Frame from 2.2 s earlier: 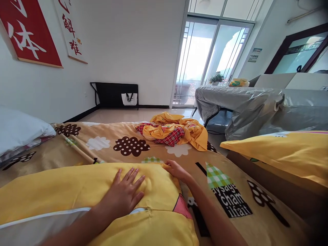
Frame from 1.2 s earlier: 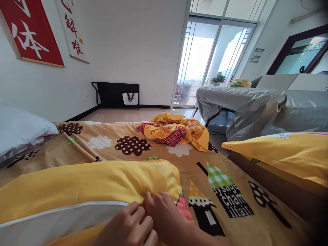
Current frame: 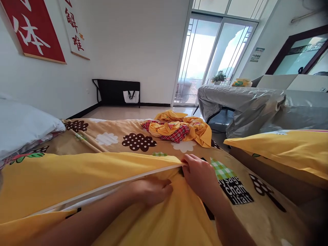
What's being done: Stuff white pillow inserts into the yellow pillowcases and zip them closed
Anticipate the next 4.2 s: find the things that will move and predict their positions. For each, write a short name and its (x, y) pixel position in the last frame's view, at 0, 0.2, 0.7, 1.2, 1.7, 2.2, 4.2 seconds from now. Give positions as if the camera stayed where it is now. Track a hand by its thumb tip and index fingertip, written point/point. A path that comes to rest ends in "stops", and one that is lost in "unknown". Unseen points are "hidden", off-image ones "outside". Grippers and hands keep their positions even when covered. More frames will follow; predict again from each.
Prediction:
yellow pillowcase: (102, 176) (106, 173) (105, 172) (109, 172) (109, 172) (105, 175) (109, 174)
white pillow insert: (79, 204) (81, 203) (93, 194) (93, 198) (87, 204) (86, 204) (89, 203)
left hand: (169, 184)/(170, 192) (161, 174)/(167, 172) (168, 193)/(169, 184) (169, 172)/(170, 166) (168, 169)/(168, 158) (172, 182)/(176, 183) (170, 178)/(168, 182)
right hand: (185, 164)/(182, 168) (175, 161)/(174, 163) (176, 170)/(168, 165) (174, 163)/(168, 160) (171, 167)/(167, 158) (181, 165)/(175, 166) (176, 165)/(170, 159)

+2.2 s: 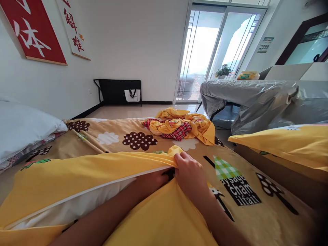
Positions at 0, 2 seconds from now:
left hand: (172, 182)/(176, 183) (169, 178)/(167, 182)
right hand: (181, 165)/(175, 165) (176, 165)/(170, 158)

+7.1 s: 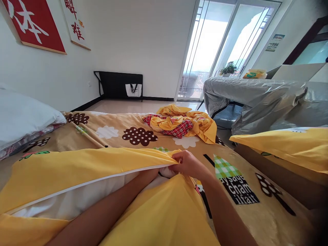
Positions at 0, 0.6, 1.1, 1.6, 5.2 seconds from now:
white pillow insert: hidden hidden (80, 196) (87, 196) hidden
right hand: (172, 168)/(173, 170) (176, 164)/(172, 162) (171, 164)/(166, 154) (177, 161)/(172, 161) (171, 163)/(170, 163)

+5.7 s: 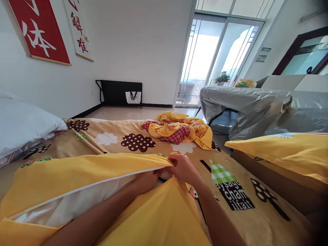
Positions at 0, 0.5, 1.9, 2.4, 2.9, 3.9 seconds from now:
yellow pillowcase: (102, 172) (108, 173) (120, 182) (132, 183) (143, 185) (142, 176)
white pillow insert: (77, 204) (72, 201) (84, 206) (109, 217) (120, 218) (118, 207)
left hand: (164, 169)/(169, 165) (163, 167)/(165, 168) (156, 217)/(158, 223) (180, 146)/(172, 149) (187, 136)/(180, 135) (179, 115)/(171, 121)
right hand: (168, 168)/(168, 168) (172, 162)/(170, 165) (177, 151)/(178, 153) (188, 142)/(185, 147) (189, 142)/(183, 145) (184, 156)/(179, 152)

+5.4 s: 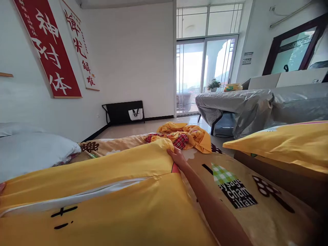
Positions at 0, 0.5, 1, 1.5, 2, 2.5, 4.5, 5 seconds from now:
yellow pillowcase: (105, 202) (115, 196) (108, 196) (105, 190) (107, 195) (116, 194) (104, 207) (112, 190)
white pillow insert: (87, 196) (123, 171) (97, 186) (100, 181) (100, 180) (100, 182) (91, 195) (135, 241)
right hand: (166, 148)/(166, 149) (160, 160)/(162, 158) (168, 182)/(168, 181) (170, 172)/(172, 174) (183, 199)/(182, 196) (191, 214)/(190, 208) (146, 189)/(150, 181) outside

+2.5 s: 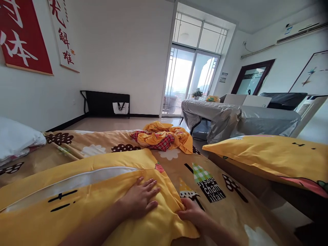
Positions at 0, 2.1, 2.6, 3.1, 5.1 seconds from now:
yellow pillowcase: (97, 197) (82, 215) (94, 193) (100, 200) (109, 196)
white pillow insert: (77, 183) (65, 201) outside (119, 239) (124, 240)
right hand: (177, 211)/(174, 205) (136, 190)/(140, 180) outside outside (193, 220)/(190, 209)

